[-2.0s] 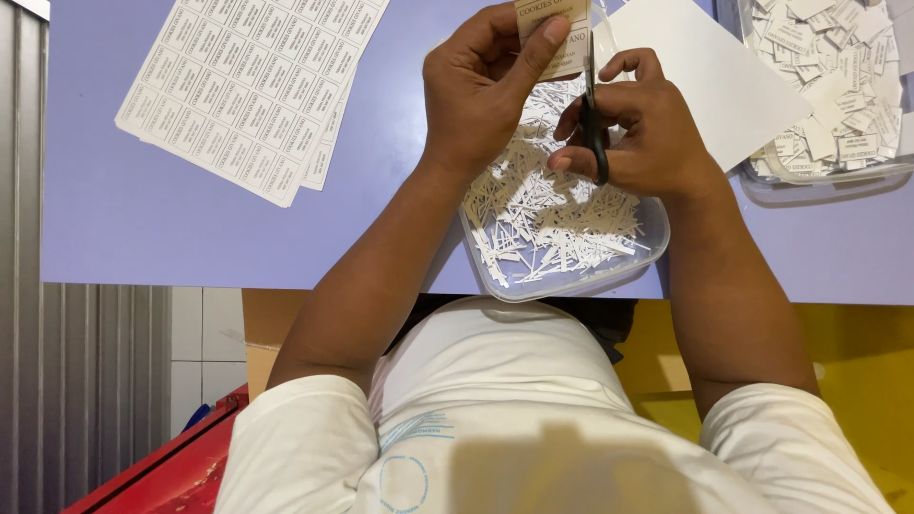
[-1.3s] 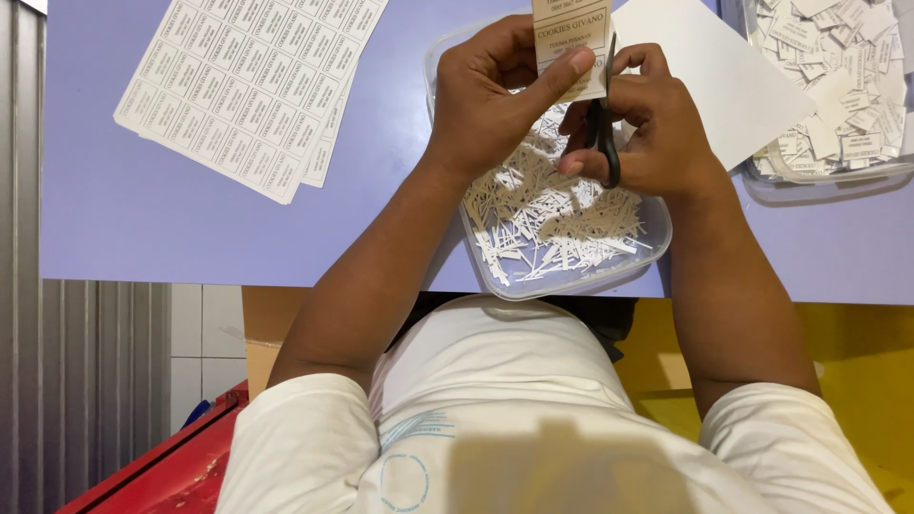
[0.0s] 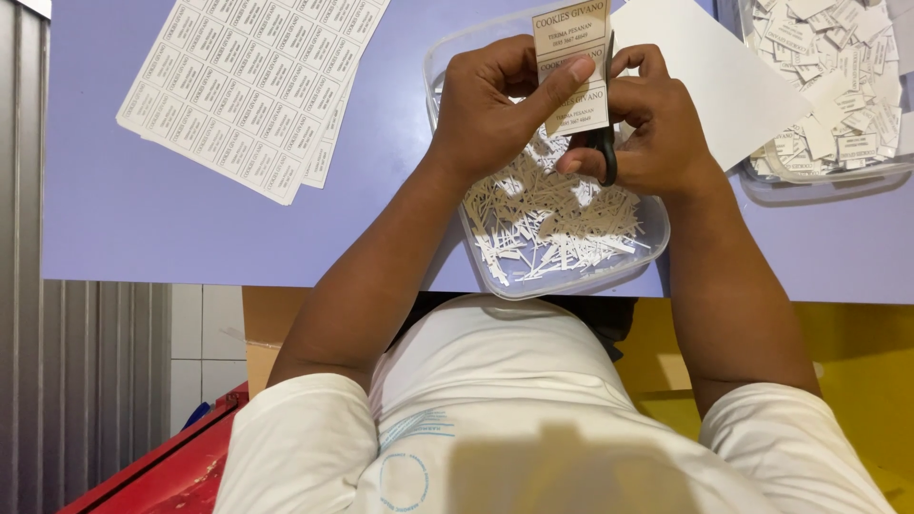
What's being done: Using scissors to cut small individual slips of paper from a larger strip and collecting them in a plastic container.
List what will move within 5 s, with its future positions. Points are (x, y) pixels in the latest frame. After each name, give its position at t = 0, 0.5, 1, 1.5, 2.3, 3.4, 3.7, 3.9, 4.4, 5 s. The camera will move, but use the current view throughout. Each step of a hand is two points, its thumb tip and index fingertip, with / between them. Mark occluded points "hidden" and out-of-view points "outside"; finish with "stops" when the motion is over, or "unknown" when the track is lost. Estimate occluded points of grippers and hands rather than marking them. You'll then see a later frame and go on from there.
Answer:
strip of printed paper labels: (573, 69) (562, 68) (573, 85) (566, 87) (564, 82) stops
left hand: (584, 71)/(585, 56) (575, 61)/(577, 54) (584, 76)/(587, 71) (579, 68)/(574, 77) (577, 66)/(576, 72) (579, 69)/(574, 51) (584, 77)/(580, 58) (585, 78)/(579, 70) stops
right hand: (567, 171)/(579, 141) (562, 170)/(576, 136) (562, 165)/(579, 136) (559, 166)/(582, 135) (557, 157)/(620, 141) (564, 134)/(590, 130) (563, 134)/(595, 135) (563, 137)/(599, 139) (564, 140)/(596, 138) (565, 139)/(607, 139)

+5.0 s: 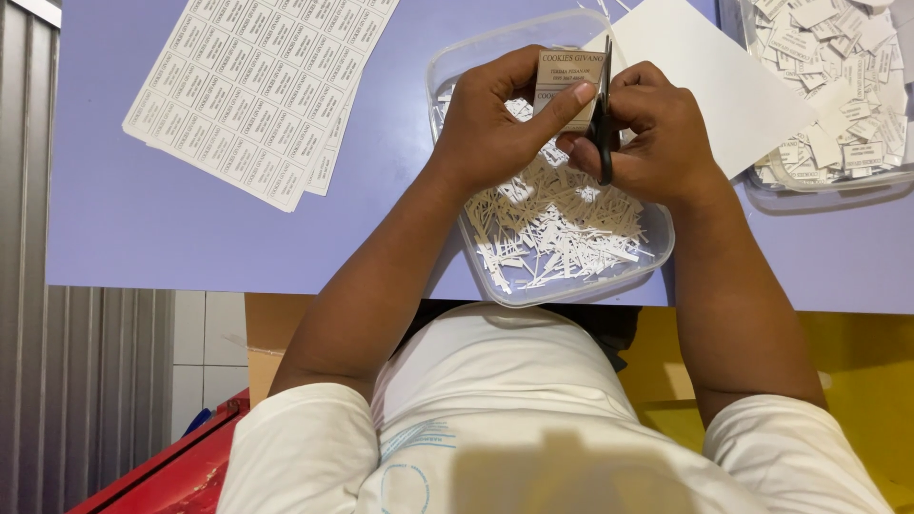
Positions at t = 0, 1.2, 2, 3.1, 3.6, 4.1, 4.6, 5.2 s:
black-handled scissors: (604, 109) (615, 106) (639, 95) (606, 113) (604, 122) (608, 118) (613, 112) (613, 105)
strip of printed paper labels: (568, 89) (563, 89) (553, 86) (530, 41) (549, 55) (555, 58) (562, 66) (566, 70)
left hand: (588, 90)/(587, 82) (586, 90)/(580, 76) (579, 85)/(552, 31) (573, 53)/(564, 33) (586, 70)/(554, 56) (590, 75)/(556, 73) (593, 84)/(561, 78) (596, 90)/(563, 82)
right hand: (568, 147)/(611, 148) (574, 137)/(596, 137) (586, 115)/(596, 123) (557, 167)/(573, 128) (560, 179)/(572, 142) (560, 173)/(575, 140) (562, 168)/(580, 135) (564, 161)/(586, 130)

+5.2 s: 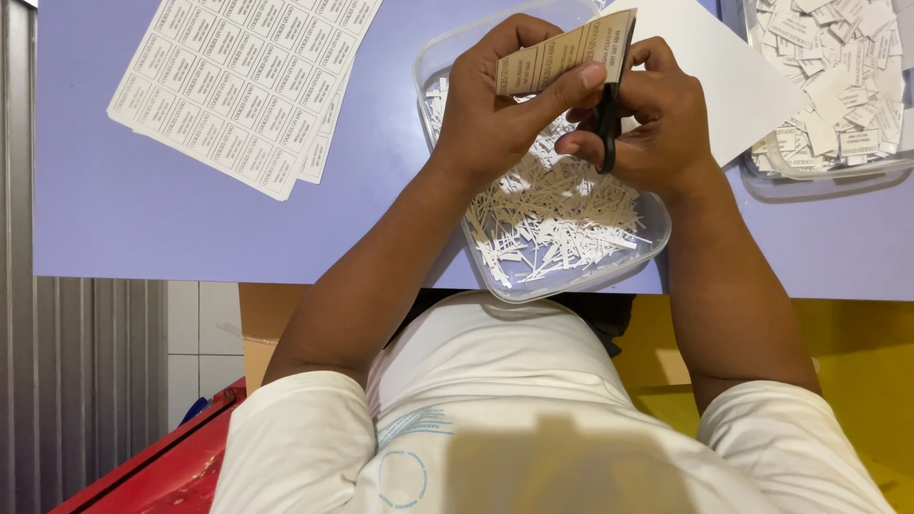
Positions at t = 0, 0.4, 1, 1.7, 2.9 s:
black-handled scissors: (613, 91) (624, 96) (627, 80) (636, 35) (589, 87)
strip of printed paper labels: (566, 56) (577, 71) (558, 53) outside outside
left hand: (597, 77)/(563, 68) (606, 95)/(573, 82) (591, 77)/(575, 51) outside outside
right hand: (563, 149)/(585, 117) (571, 148)/(590, 123) (578, 137)/(595, 101) (596, 90)/(587, 39) (545, 145)/(549, 103)

